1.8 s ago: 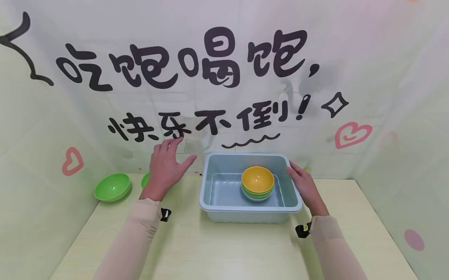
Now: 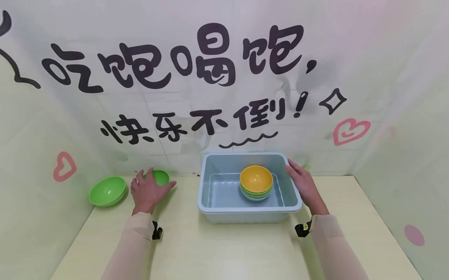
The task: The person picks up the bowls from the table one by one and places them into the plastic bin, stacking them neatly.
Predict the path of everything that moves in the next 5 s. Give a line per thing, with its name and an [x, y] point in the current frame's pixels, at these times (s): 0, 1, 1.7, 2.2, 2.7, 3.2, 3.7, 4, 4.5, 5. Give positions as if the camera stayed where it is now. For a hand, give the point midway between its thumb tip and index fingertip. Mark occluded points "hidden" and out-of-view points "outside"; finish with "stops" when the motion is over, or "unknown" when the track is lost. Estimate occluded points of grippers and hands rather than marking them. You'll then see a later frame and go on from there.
green bowl: [153, 183] [154, 183] [157, 176] [166, 162] [183, 150] [207, 145] [220, 146] [228, 145] [244, 142] [254, 147]
left hand: [157, 174] [157, 177] [158, 170] [166, 157] [183, 146] [208, 142] [221, 143] [229, 144] [246, 142] [255, 148]

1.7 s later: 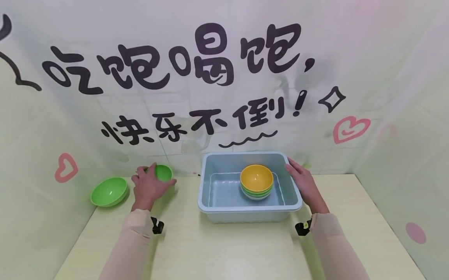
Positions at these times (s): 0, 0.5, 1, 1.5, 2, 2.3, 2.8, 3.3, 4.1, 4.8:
green bowl: [157, 176] [166, 162] [182, 150] [205, 144] [218, 145] [226, 144] [242, 142] [253, 146] [261, 152] [262, 161]
left hand: [159, 170] [167, 157] [183, 146] [207, 141] [220, 143] [228, 143] [245, 141] [255, 148] [262, 155] [263, 163]

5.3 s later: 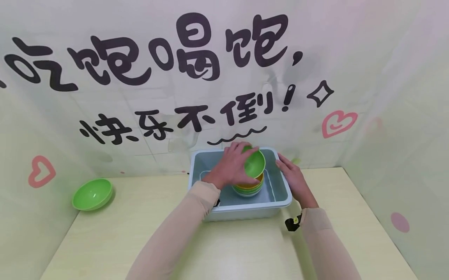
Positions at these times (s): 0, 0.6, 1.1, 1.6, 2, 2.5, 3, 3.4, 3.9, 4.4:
green bowl: [250, 163] [250, 170] [249, 173] stops
left hand: [253, 164] [252, 171] [250, 174] [250, 177] [250, 177] [251, 175] [255, 156] [252, 139] [226, 129] [188, 124]

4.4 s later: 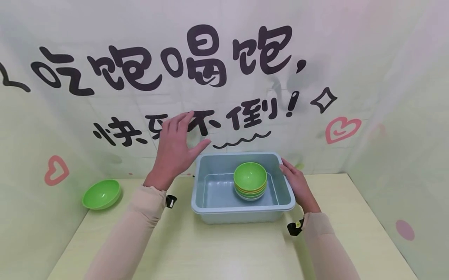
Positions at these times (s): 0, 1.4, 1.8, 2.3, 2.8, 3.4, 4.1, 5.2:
left hand: [195, 127] [124, 160] [113, 172] [109, 183] [107, 189] [102, 190] [107, 189] [106, 192]

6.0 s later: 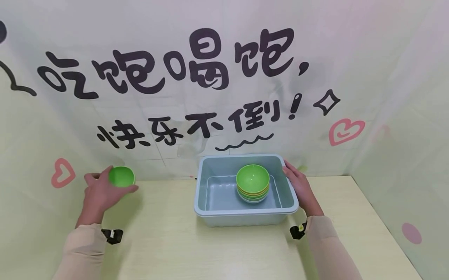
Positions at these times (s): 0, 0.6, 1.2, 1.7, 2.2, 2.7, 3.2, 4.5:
green bowl: [119, 179] [131, 165] [158, 160] [176, 155] [191, 151] [204, 146] [218, 144] [251, 150]
left hand: [118, 174] [132, 162] [157, 156] [175, 152] [190, 149] [203, 145] [217, 143] [251, 151]

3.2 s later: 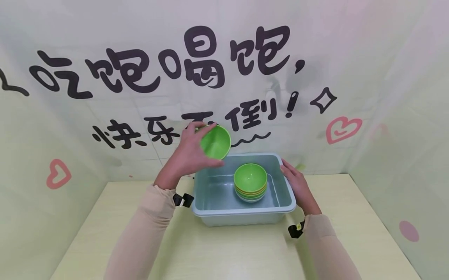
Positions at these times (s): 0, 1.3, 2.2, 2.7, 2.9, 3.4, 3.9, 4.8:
green bowl: [215, 143] [248, 149] [255, 163] [257, 168] [256, 168] [254, 174] stops
left hand: [214, 143] [248, 150] [254, 163] [256, 167] [256, 168] [255, 174] [253, 177] [251, 178]

